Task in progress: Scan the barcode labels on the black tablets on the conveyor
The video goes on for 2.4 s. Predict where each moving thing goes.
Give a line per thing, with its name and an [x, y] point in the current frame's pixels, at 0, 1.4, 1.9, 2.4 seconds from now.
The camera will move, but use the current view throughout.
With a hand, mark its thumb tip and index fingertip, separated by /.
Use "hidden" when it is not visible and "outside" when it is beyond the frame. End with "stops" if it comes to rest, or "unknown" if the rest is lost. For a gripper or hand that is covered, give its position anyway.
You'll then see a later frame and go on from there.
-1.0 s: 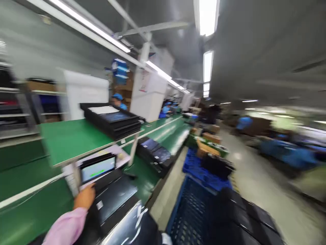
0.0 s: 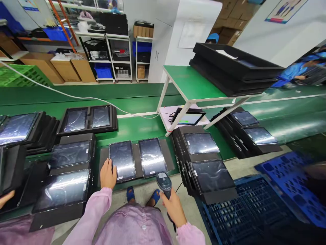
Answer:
black handheld barcode scanner: [164, 184] [134, 198] [123, 199] [125, 198]
left hand: [115, 166]/[111, 159] [108, 170]/[109, 162] [105, 170]/[108, 165] [104, 171]/[107, 165]
right hand: [161, 193]/[162, 190] [131, 209]/[132, 202] [120, 210]/[122, 203] [120, 211]/[122, 203]

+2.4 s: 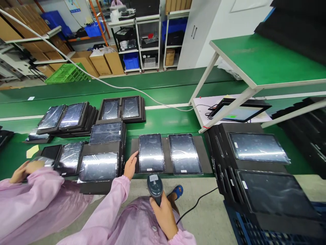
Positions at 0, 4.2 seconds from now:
black handheld barcode scanner: [155, 187] [178, 186]
left hand: [135, 157]/[137, 152] [139, 167]/[139, 159]
right hand: [152, 198]/[152, 191] [173, 194]/[174, 191]

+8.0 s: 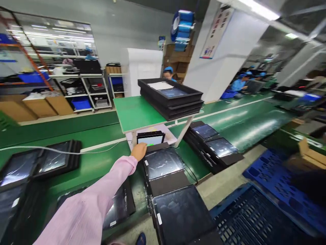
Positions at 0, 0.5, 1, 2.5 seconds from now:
left hand: [147, 147]/[147, 146] [71, 222]/[73, 218] [53, 244]/[54, 235] outside/[47, 244]

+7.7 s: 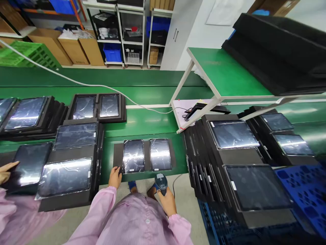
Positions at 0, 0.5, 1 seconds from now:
black handheld barcode scanner: [161, 183] [160, 181] [137, 185]
right hand: [158, 189]/[159, 185] [156, 187]/[157, 186] [135, 192]/[137, 189]

